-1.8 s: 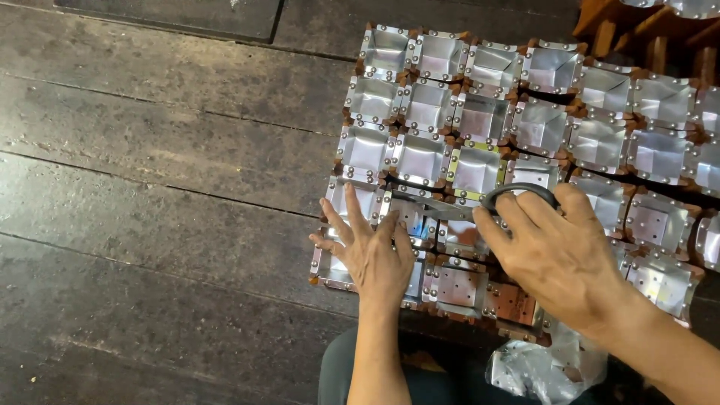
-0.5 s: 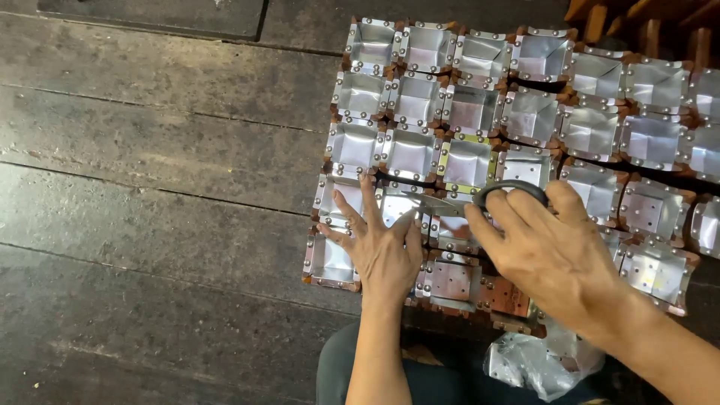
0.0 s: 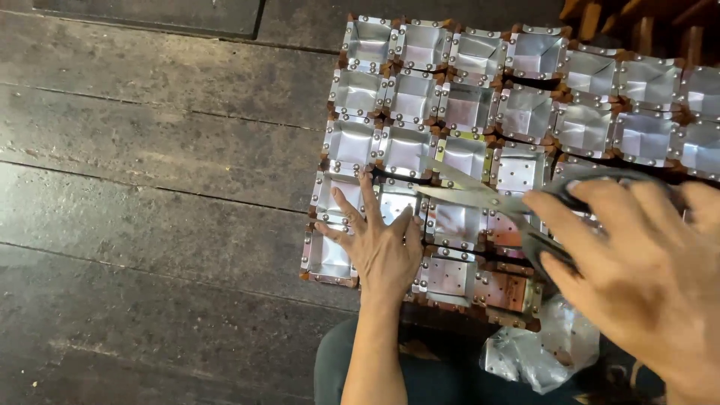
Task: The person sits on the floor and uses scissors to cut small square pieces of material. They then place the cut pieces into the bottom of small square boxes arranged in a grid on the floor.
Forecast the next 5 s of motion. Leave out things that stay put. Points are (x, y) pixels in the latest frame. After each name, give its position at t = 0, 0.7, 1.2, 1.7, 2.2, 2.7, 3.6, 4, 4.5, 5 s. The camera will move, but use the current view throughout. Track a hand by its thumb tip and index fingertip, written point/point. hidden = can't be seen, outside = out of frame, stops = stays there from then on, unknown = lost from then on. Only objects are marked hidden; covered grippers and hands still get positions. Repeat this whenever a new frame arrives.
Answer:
black-handled scissors: (512, 207) outside outside stops
clear plastic bag of metal pieces: (540, 347) (540, 347) (593, 322) (566, 336) (584, 349) (630, 344) (557, 337) (597, 352) (632, 372) (698, 384)
silver perforated metal square: hidden hidden hidden hidden (579, 345) (605, 390) (459, 332) stops
pinkish perforated metal square: hidden hidden hidden hidden hidden hidden hidden hidden (652, 376) (646, 402)
left hand: (417, 216)/(418, 214) (420, 218)/(418, 221) outside/(613, 383) (532, 378)/(537, 381) (543, 391)/(548, 377) outside/(611, 368) (524, 369)/(520, 346) outside/(569, 403) (584, 396)/(580, 387) (590, 382)/(576, 344)
right hand: (550, 248)/(535, 191) outside (593, 368)/(572, 352) (572, 349)/(575, 336) (622, 353)/(621, 346) (602, 382)/(604, 367) (537, 355)/(546, 330) (570, 347)/(573, 354) (653, 365)/(648, 347) outside/(641, 401)

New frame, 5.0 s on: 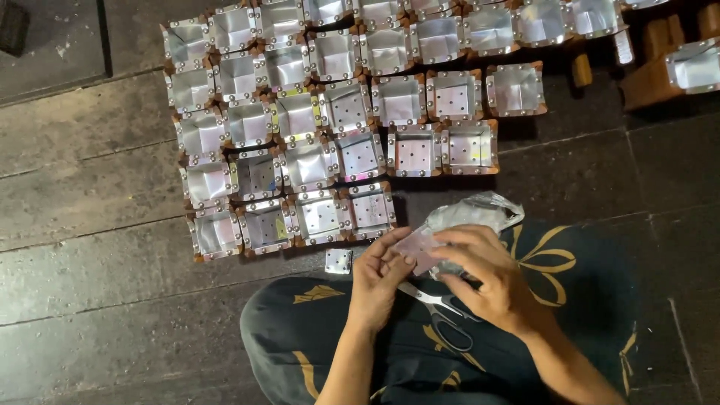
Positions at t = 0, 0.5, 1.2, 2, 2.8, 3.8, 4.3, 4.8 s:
clear plastic bag of metal pieces: (472, 223) (472, 223) (453, 237) (461, 227) stops
pinkish perforated metal square: (420, 250) (423, 253) (390, 261) (359, 249) stops
perforated metal square with blue edge: hidden hidden hidden (476, 245) (445, 235) (439, 253) (434, 256) (430, 252)
left hand: (414, 256)/(408, 231) (406, 265)/(406, 240) (380, 266)/(383, 251) (476, 270)/(463, 228) (425, 256)/(425, 228) (395, 242)/(406, 226) (412, 248)/(413, 236) (425, 255)/(427, 245)
right hand: (436, 270)/(427, 252) (458, 236)/(445, 225) (459, 244)/(468, 215) (493, 232)/(480, 215) (479, 240)/(475, 217) (444, 246)/(440, 234) (458, 236)/(440, 231) (437, 253)/(429, 243)

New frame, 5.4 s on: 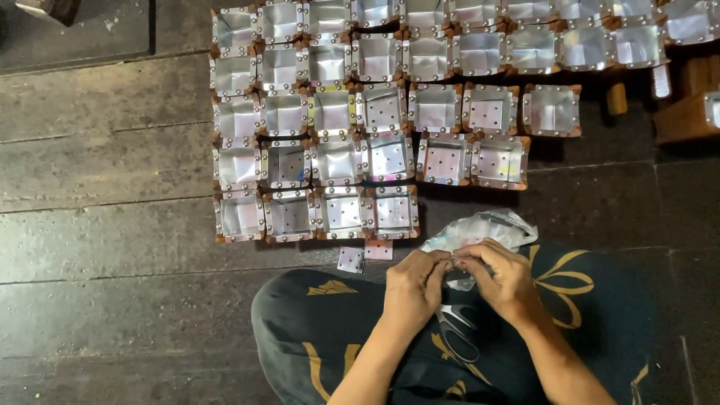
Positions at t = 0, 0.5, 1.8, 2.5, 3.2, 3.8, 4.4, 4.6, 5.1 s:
black-handled scissors: (454, 322) (454, 322) (454, 322) (451, 320) (478, 315) (457, 317) (468, 322) (467, 321) (461, 319)
perforated metal square with blue edge: (452, 263) (439, 243) (452, 266) (438, 271) (381, 269) (396, 288) (410, 296) (407, 295) (405, 293)
left hand: (445, 262)/(451, 258) (431, 250)/(422, 244) (416, 254)/(433, 234) (415, 266)/(429, 259) (393, 272)/(387, 256) (419, 298)/(413, 290) (387, 271)/(420, 270) (373, 265)/(417, 268) (368, 263)/(413, 265)
right hand: (459, 257)/(455, 257) (450, 269)/(467, 242) (457, 255)/(451, 241) (461, 347)/(452, 311) (495, 354)/(486, 311) (461, 370)/(462, 314) (471, 362)/(466, 313) stops

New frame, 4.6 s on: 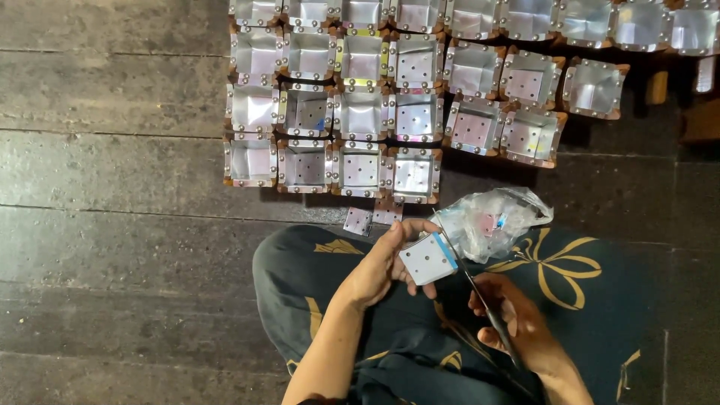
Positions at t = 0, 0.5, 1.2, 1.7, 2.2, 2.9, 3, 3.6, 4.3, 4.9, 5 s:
black-handled scissors: (478, 292) (475, 290) (469, 288) (462, 286) stops
perforated metal square with blue edge: (429, 259) (427, 256) (424, 249) (422, 251) (423, 252) (423, 256) (425, 257) (425, 259) (429, 269) (431, 271) (432, 274)
left hand: (399, 224)/(439, 233) (394, 221)/(436, 230) (442, 259)/(430, 234) (443, 264)/(431, 239) (442, 265)/(430, 240) (443, 267)/(433, 251) (445, 271)/(435, 255) (445, 270)/(444, 252) (447, 281)/(444, 269) (449, 281)/(442, 269) (445, 273)/(440, 262)
right hand: (478, 327)/(474, 286) (480, 328)/(472, 282) (475, 326)/(462, 286) (456, 338)/(465, 284) (458, 332)/(467, 289) (459, 330)/(469, 294) (457, 337)/(467, 291) (451, 326)/(467, 289) stops

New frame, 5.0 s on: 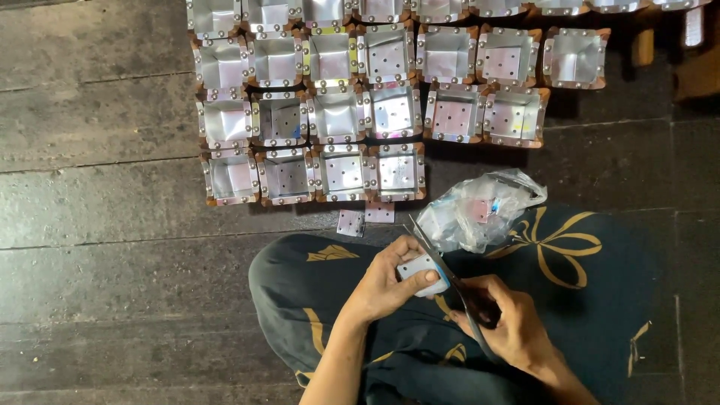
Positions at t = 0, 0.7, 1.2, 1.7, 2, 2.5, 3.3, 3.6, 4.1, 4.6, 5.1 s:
black-handled scissors: (454, 285) (455, 286) (473, 278) (461, 281) (474, 256) (497, 228) (503, 228) (491, 228) (495, 229) (494, 228) (494, 223)
perforated metal square with blue edge: (423, 275) (428, 283) (413, 280) (436, 283) (434, 273) (438, 255) (433, 251) (436, 261) (437, 266) (436, 262) (427, 254)
left hand: (435, 274)/(431, 261) (432, 266)/(427, 264) (423, 263)/(424, 258) (434, 270)/(442, 252) (418, 260)/(439, 246) (427, 259)/(422, 245) (420, 257)/(417, 239) (423, 260)/(415, 238) (408, 248)/(423, 238) (411, 257)/(421, 238) (408, 252)/(408, 232)
right hand: (454, 322)/(461, 286) (450, 325)/(460, 289) (473, 318)/(480, 276) (461, 302)/(471, 270) (453, 295)/(468, 256) (467, 262)/(482, 232) (463, 266)/(490, 231) (462, 270)/(486, 233) (462, 270)/(483, 232) (464, 267)/(481, 232) (463, 260)/(481, 228)

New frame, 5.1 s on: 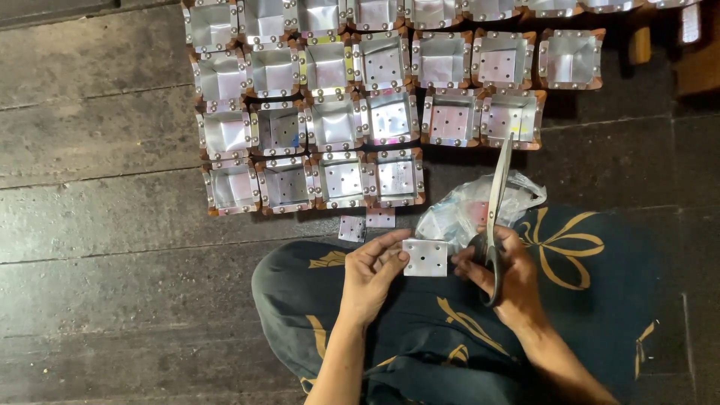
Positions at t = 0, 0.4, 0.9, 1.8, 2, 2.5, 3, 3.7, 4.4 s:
black-handled scissors: (492, 225) (484, 226) (481, 229) (475, 232) (478, 233) (458, 281) (447, 285) (444, 281) (479, 253)
perforated metal square with blue edge: (425, 258) (431, 259) (436, 266) (428, 278) (428, 273) (384, 247) (389, 247) (389, 247) (437, 276)
left hand: (407, 257)/(406, 236) (414, 260)/(413, 239) (397, 263)/(411, 230) (432, 272)/(421, 234) (442, 290)/(417, 234) (396, 249)/(383, 226) (402, 249)/(393, 225) (402, 247)/(393, 225) (416, 258)/(436, 271)
right hand: (461, 263)/(479, 230) (457, 270)/(473, 234) (452, 273)/(469, 239) (446, 279)/(465, 240) (445, 275)/(465, 241) (452, 299)/(446, 270) (447, 286)/(434, 278) (442, 305)/(434, 276) (448, 276)/(466, 245)

